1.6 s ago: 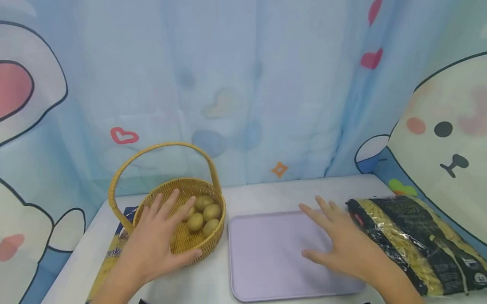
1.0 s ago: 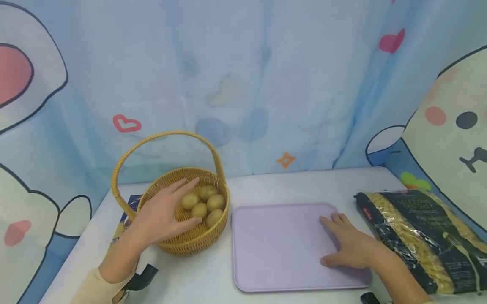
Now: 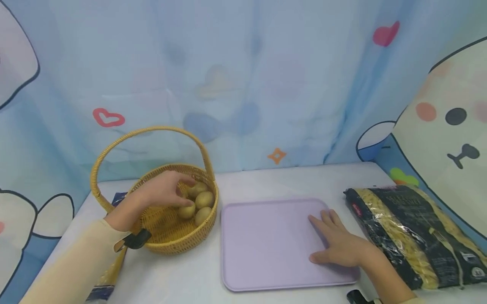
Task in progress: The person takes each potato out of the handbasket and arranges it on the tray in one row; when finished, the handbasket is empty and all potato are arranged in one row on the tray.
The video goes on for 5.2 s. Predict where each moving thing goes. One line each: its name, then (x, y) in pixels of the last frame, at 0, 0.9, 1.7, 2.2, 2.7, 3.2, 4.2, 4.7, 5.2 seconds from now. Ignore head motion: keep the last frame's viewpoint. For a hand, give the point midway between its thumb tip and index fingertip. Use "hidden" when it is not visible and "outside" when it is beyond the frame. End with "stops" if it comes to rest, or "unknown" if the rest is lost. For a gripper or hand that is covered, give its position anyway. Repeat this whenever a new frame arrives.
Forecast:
small round potato: (187, 209) (189, 209) (191, 199) (210, 193) (233, 194) (241, 206) (240, 209) (243, 212) (243, 212)
left hand: (210, 193) (205, 208) (208, 196) (228, 191) (250, 193) (257, 203) (255, 208) (260, 200) (237, 178)

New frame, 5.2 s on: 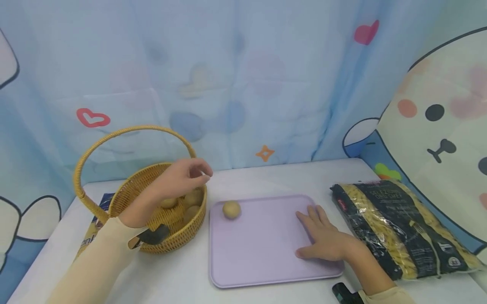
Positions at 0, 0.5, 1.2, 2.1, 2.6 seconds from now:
pale yellow potato: (168, 201) (168, 201) (167, 198) (172, 191) (190, 186)
left hand: (224, 177) (189, 178) (186, 194) (188, 189) (207, 184)

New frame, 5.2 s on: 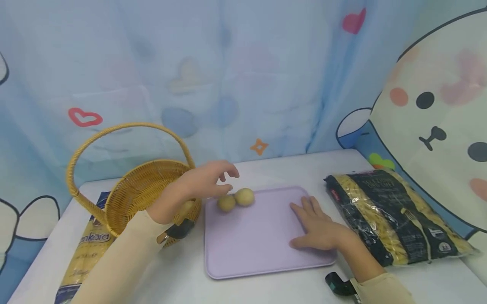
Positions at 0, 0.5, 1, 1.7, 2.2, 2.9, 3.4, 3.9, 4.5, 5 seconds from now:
blemished oval potato: (182, 185) (182, 185) (182, 185) (183, 184) (180, 184) (176, 177) (194, 175) (226, 172) (262, 180) (265, 188)
left hand: (248, 182) (219, 174) (191, 173) (200, 183) (197, 182) (193, 174) (212, 172) (243, 171) (277, 178) (282, 187)

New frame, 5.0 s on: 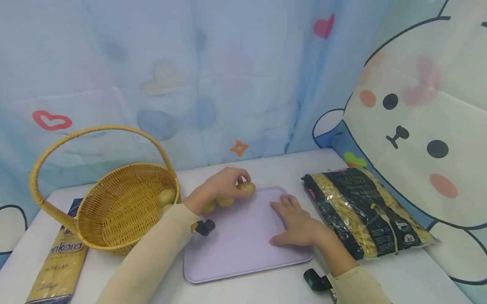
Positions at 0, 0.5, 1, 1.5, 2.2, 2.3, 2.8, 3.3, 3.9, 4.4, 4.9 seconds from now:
blemished oval potato: (245, 188) (244, 191) (245, 195) (245, 197) stops
left hand: (261, 187) (259, 189) (261, 193) (261, 194) (249, 183) (242, 179) (203, 172) (181, 182) (184, 192) (181, 192) (180, 186)
right hand: (284, 218) (295, 213) (299, 213) stops

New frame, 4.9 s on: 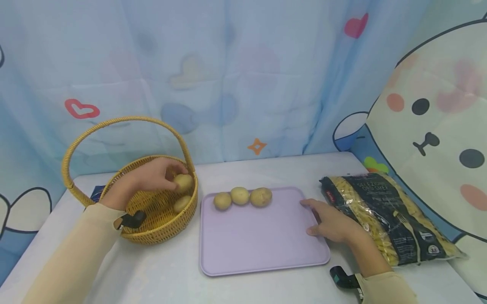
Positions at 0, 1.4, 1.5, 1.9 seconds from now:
plump tan potato: (183, 183) (226, 177) (233, 176) (266, 181)
left hand: (198, 181) (240, 175) (247, 175) (276, 179)

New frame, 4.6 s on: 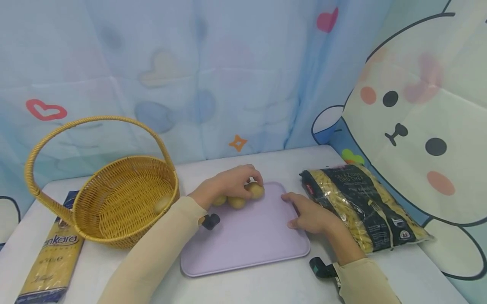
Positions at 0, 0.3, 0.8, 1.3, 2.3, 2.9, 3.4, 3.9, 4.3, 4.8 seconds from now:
small elongated potato: (163, 204) (163, 204) (163, 204) (163, 204) (163, 203) (160, 191) (159, 182) (189, 173) (221, 168) (264, 168)
left hand: (269, 188) (266, 183) (231, 168) (191, 165) (184, 198) (177, 190) (178, 180) (207, 173) (238, 168) (276, 167)

